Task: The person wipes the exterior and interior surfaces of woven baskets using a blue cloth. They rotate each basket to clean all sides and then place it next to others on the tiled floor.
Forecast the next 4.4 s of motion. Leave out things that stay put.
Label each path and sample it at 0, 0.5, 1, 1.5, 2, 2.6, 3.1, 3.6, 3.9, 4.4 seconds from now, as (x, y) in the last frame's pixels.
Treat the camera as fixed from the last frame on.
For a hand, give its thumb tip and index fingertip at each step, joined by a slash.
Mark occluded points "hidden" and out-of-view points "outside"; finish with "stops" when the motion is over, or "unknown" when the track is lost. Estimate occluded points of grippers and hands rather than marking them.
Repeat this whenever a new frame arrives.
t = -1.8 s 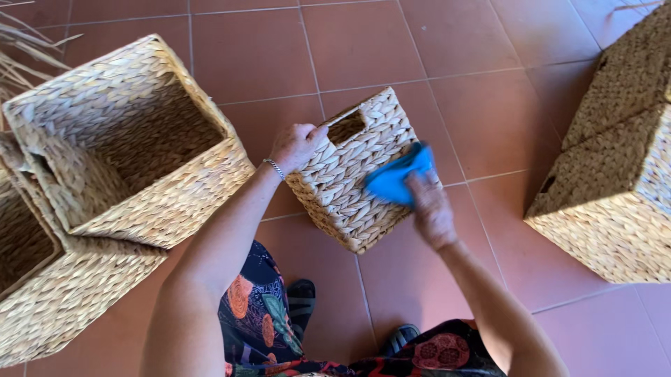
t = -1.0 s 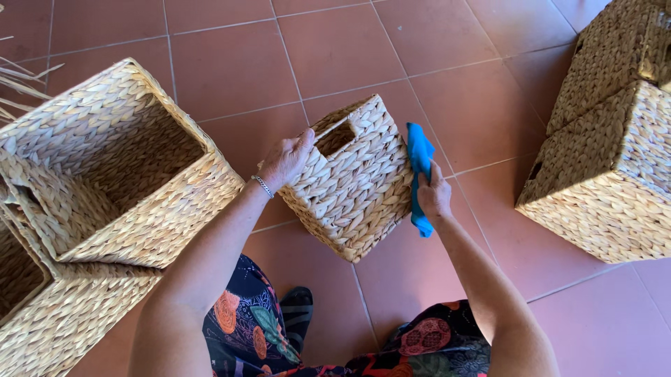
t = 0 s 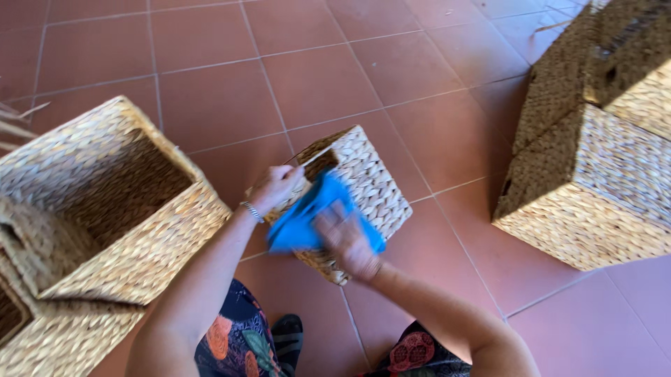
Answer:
small woven basket: (335, 199) (335, 210) (339, 212) (340, 195) (350, 200) (355, 200) (356, 204) (353, 197) (345, 217) (343, 213)
blue cloth: (317, 218) (399, 194) (402, 194) (388, 178) (424, 180) (412, 178) (387, 181) (353, 189) (405, 170) (351, 193)
left hand: (302, 169)/(294, 181) (304, 183)/(293, 196) (324, 175)/(320, 176) (311, 195)/(311, 192) (330, 176)/(333, 184) (337, 196)/(329, 199) (327, 185)/(329, 192) (322, 194)/(325, 193) (312, 186)/(311, 192) (304, 174)/(309, 188)
right hand: (336, 240)/(315, 222) (398, 195)/(402, 182) (406, 198)/(412, 183) (395, 207)/(391, 176) (426, 182)/(432, 167) (412, 192)/(416, 174) (388, 198)/(387, 177) (342, 212)/(337, 187) (399, 188)/(402, 164) (354, 224)/(342, 194)

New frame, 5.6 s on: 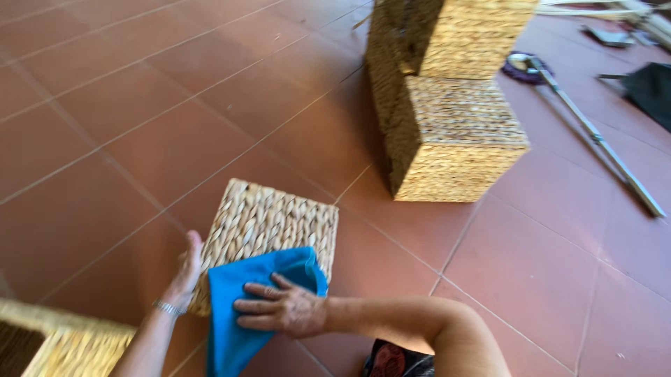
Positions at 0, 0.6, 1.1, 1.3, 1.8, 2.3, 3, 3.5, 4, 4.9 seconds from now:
small woven basket: (267, 246) (264, 244) (259, 267) (260, 269) (238, 282) (243, 254) (249, 250) (244, 253) (252, 252) (243, 245)
blue cloth: (257, 298) (240, 300) (310, 212) (320, 209) (287, 225) (270, 236) (246, 251) (275, 195) (293, 186) (239, 260)
left hand: (192, 237)/(223, 247) (192, 237)/(214, 261) (216, 252)/(227, 266) (212, 254)/(225, 268) (183, 231)/(196, 238) (208, 239)/(226, 250) (216, 243)/(226, 254) (203, 241)/(215, 243) (219, 247)/(224, 245) (185, 241)/(189, 258)
right hand: (281, 328)/(242, 321) (266, 325)/(225, 316) (316, 213)/(313, 197) (320, 210)/(320, 199) (296, 229)/(292, 212) (279, 257)/(268, 231) (264, 280)/(238, 258) (281, 211)/(275, 185) (299, 193)/(297, 178) (267, 277)/(233, 265)

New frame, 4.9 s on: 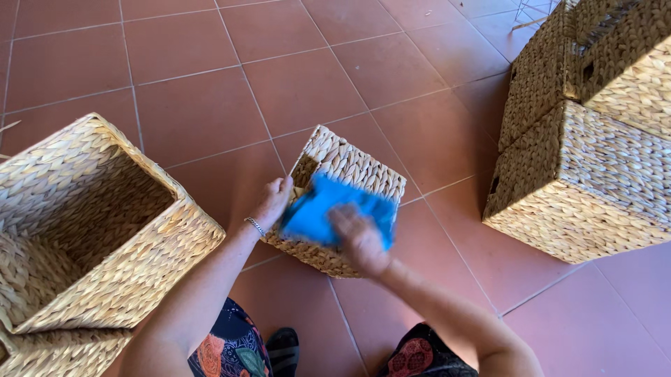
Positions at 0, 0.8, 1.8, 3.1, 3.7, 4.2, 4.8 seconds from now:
small woven basket: (335, 201) (346, 196) (329, 251) (336, 201) (339, 205) (331, 202) (328, 202)
blue cloth: (335, 213) (328, 217) (361, 199) (342, 193) (336, 174) (381, 170) (376, 171)
left hand: (292, 177)/(288, 193) (288, 170)/(303, 195) (302, 166)/(310, 175) (297, 180)/(302, 200) (296, 179)/(309, 189) (296, 182)/(304, 191) (292, 179)/(293, 197)
right hand: (352, 238)/(331, 214) (333, 255)/(311, 228) (386, 213)/(378, 185) (353, 225)/(334, 194) (348, 204)/(333, 172) (389, 191)/(393, 169) (390, 193)/(388, 166)

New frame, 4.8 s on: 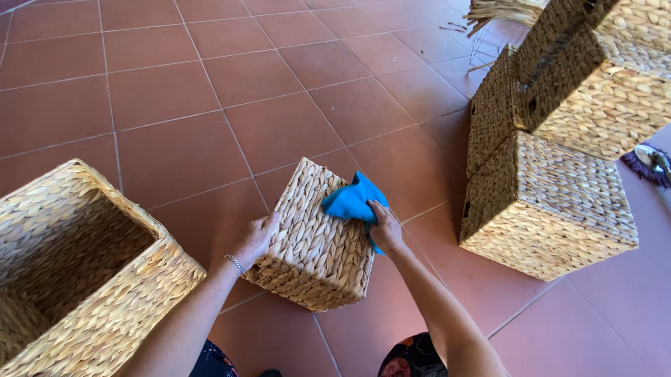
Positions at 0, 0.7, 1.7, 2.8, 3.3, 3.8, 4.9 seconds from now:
small woven basket: (312, 236) (328, 250) (312, 218) (302, 225) (307, 226) (309, 227) (308, 247)
blue cloth: (356, 203) (362, 180) (314, 269) (353, 232) (330, 211) (288, 241) (394, 196)
left hand: (276, 215)/(278, 233) (316, 228)/(311, 241) (276, 219)/(271, 225) (286, 209)/(283, 223) (281, 215)/(284, 232) (263, 217)/(276, 220) (327, 270)/(309, 280)
right hand: (372, 223)/(368, 198) (369, 203)/(372, 176) (345, 291)/(317, 268) (374, 244)/(370, 221) (344, 231)/(339, 207) (310, 278)/(290, 239) (399, 203)/(392, 200)

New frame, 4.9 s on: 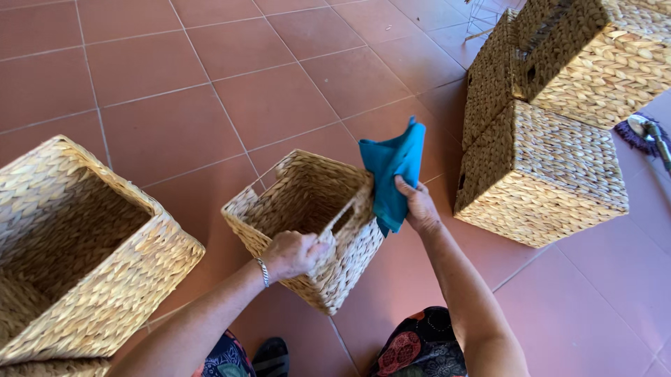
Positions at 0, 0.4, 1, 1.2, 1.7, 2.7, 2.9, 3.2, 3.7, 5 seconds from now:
small woven basket: (306, 225) (316, 241) (312, 257) (312, 257) (312, 257) (312, 257) (312, 257) (308, 247) (312, 245) (322, 231)
blue cloth: (393, 173) (399, 186) (344, 214) (338, 211) (333, 204) (363, 219) (402, 230) (384, 255) (401, 230) (374, 217)
left hand: (325, 248)/(308, 258) (334, 308)/(318, 288) (332, 200)/(330, 210) (309, 182)/(316, 192) (314, 182)/(326, 187) (351, 214)/(354, 209) (342, 285)/(336, 258) (326, 316)/(313, 300) (336, 292)/(324, 285) (302, 200)/(300, 205)
right hand: (398, 179)/(391, 176) (424, 184)/(407, 174) (354, 207)/(371, 177) (376, 197)/(372, 182) (336, 210)/(346, 179) (360, 231)/(367, 188) (396, 242)/(403, 211) (375, 268)/(380, 237) (403, 230)/(409, 205) (363, 219)/(369, 188)

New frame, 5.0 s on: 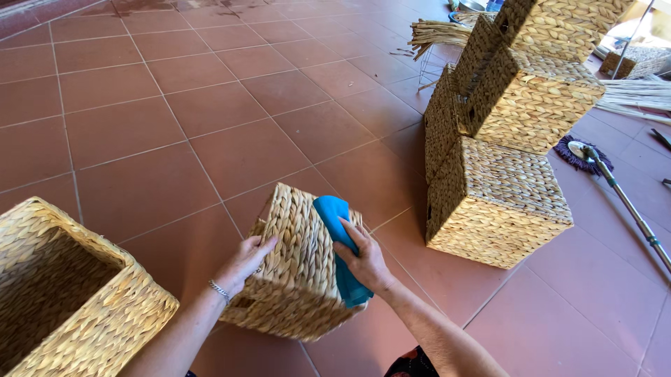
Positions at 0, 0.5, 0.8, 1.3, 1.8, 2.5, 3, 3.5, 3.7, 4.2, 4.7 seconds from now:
small woven basket: (294, 264) (292, 263) (297, 254) (296, 257) (302, 270) (291, 267) (285, 253) (285, 253) (285, 249) (286, 257) (286, 261)
blue cloth: (341, 246) (338, 232) (271, 308) (309, 261) (344, 225) (387, 233) (343, 276) (337, 320) (350, 284) (330, 312) (278, 230)
left hand: (276, 239)/(276, 245) (258, 242)/(257, 249) (250, 237)/(248, 257) (256, 232)/(255, 255) (287, 242)/(281, 263) (297, 263)/(287, 259) (276, 226)/(260, 208) (266, 240)/(260, 224) (262, 236)/(259, 218) (257, 244)/(254, 228) (250, 257)/(257, 234)
right hand: (331, 248)/(334, 221) (334, 236)/(337, 214) (291, 323)/(262, 305) (316, 277)/(303, 255) (339, 228)/(344, 206) (383, 231)/(395, 214) (341, 280)/(340, 257) (327, 326)/(319, 304) (351, 291)/(344, 274) (332, 327)/(319, 310) (288, 247)/(272, 223)

